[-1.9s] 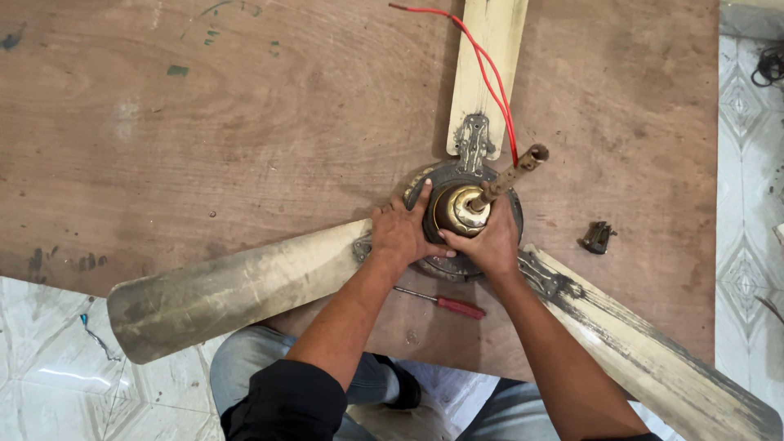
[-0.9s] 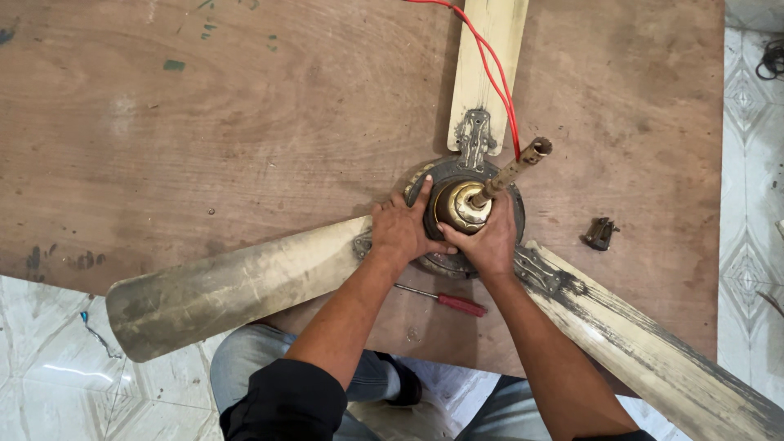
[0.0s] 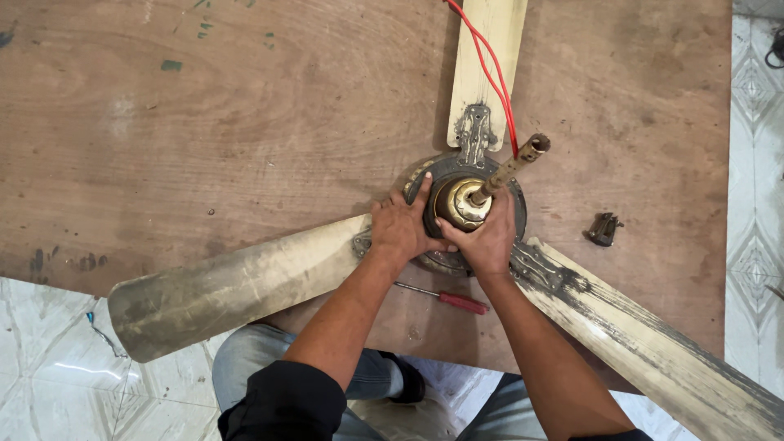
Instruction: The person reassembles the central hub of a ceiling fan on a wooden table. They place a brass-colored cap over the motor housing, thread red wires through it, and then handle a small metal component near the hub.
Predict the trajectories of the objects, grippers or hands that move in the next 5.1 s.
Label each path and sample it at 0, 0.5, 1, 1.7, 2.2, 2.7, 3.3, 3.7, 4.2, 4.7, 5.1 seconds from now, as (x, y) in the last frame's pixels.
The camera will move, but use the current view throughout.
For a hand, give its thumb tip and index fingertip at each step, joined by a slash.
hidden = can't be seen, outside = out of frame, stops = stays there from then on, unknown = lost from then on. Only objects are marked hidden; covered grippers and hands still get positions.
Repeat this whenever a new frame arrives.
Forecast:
small dark metal shackle bracket: (601, 229) (601, 229) (601, 229) (601, 229) (601, 229) (597, 232) (513, 276) (468, 305) (459, 343) (454, 357) (448, 349)
left hand: (453, 255)/(427, 174) (455, 256)/(427, 174) (455, 254)/(428, 172) (450, 252)/(422, 173) (433, 252)/(399, 191) (419, 335)/(391, 299) (458, 285)/(461, 254) (467, 299)/(460, 257) (451, 356)/(450, 316) (444, 354)/(449, 330) (438, 339)/(444, 325)
right hand: (439, 222)/(488, 184) (439, 221)/(490, 183) (439, 217)/(491, 184) (436, 230)/(492, 184) (539, 230)/(576, 203) (584, 236)/(594, 225) (494, 287)/(524, 258) (479, 335)/(504, 308) (478, 327)/(469, 315) (472, 342)/(462, 338) (465, 337)/(458, 329)

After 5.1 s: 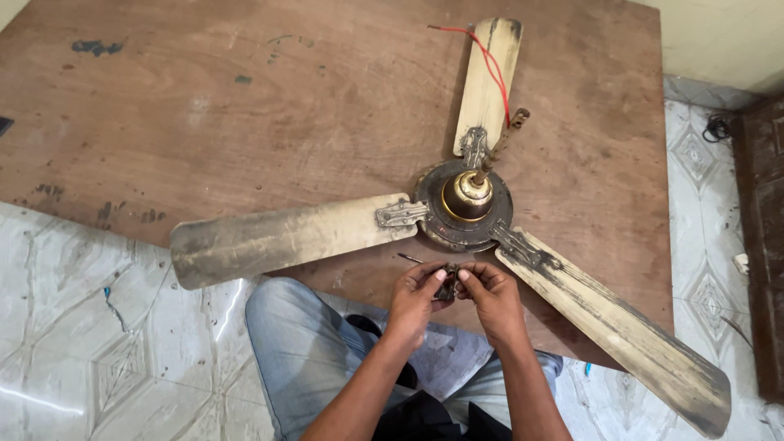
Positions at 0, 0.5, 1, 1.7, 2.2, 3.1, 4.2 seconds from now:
small dark metal shackle bracket: (448, 282) (439, 302) (445, 271) (428, 272) (426, 251) (438, 248) (461, 220)
left hand: (441, 272)/(446, 266) (431, 292)/(434, 288) (437, 261)/(439, 258) (425, 262)/(425, 258) (425, 238)/(427, 236) (431, 235)/(433, 230) (456, 207)/(459, 208)
right hand: (462, 273)/(457, 270) (449, 292)/(443, 297) (456, 264)/(451, 262) (454, 316)/(500, 283) (447, 316)/(492, 281) (467, 268)/(474, 249) (476, 210)/(471, 212)

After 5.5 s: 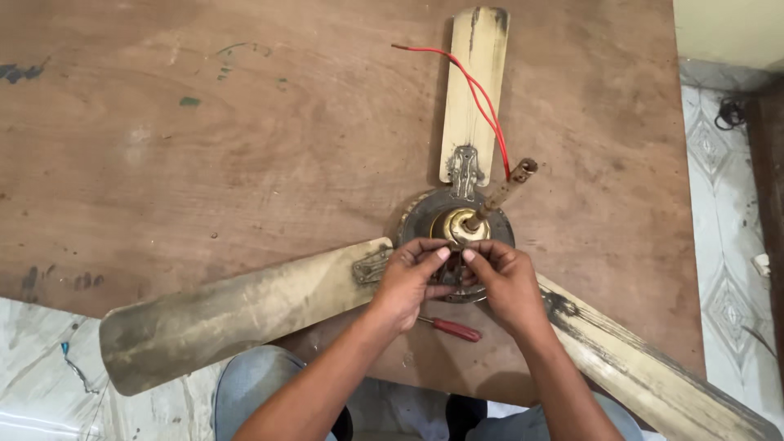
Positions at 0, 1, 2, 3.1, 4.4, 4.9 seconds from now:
small dark metal shackle bracket: (453, 267) (457, 253) stops

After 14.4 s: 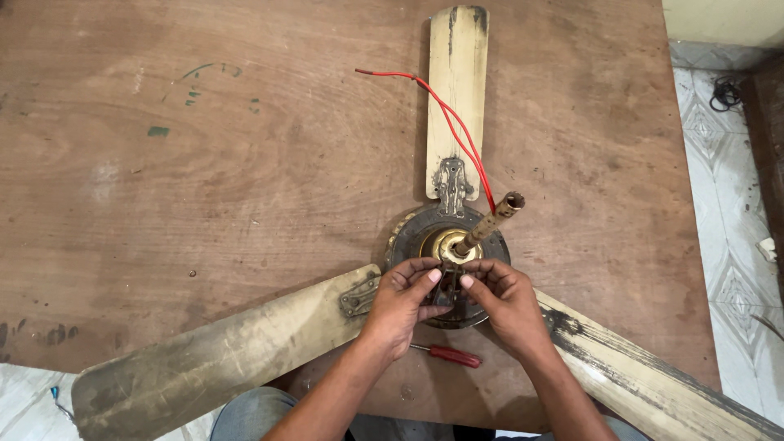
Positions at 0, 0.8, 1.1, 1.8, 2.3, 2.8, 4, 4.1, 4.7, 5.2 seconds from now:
small dark metal shackle bracket: (447, 284) (449, 284) (448, 288) (448, 334) (444, 346) (442, 303) stops
left hand: (436, 273)/(439, 265) (438, 273)/(440, 266) (436, 275)/(440, 268) (438, 318)/(440, 309) (432, 328)/(435, 323) (428, 285)/(429, 278) (425, 295)/(430, 287) stops
right hand: (465, 281)/(461, 273) (465, 278)/(460, 270) (463, 285)/(460, 271) (467, 323)/(463, 312) (461, 340)/(458, 325) (458, 292)/(453, 284) (452, 300)/(447, 290) (451, 302)/(448, 288) (454, 302)/(451, 286) (458, 304)/(455, 291)

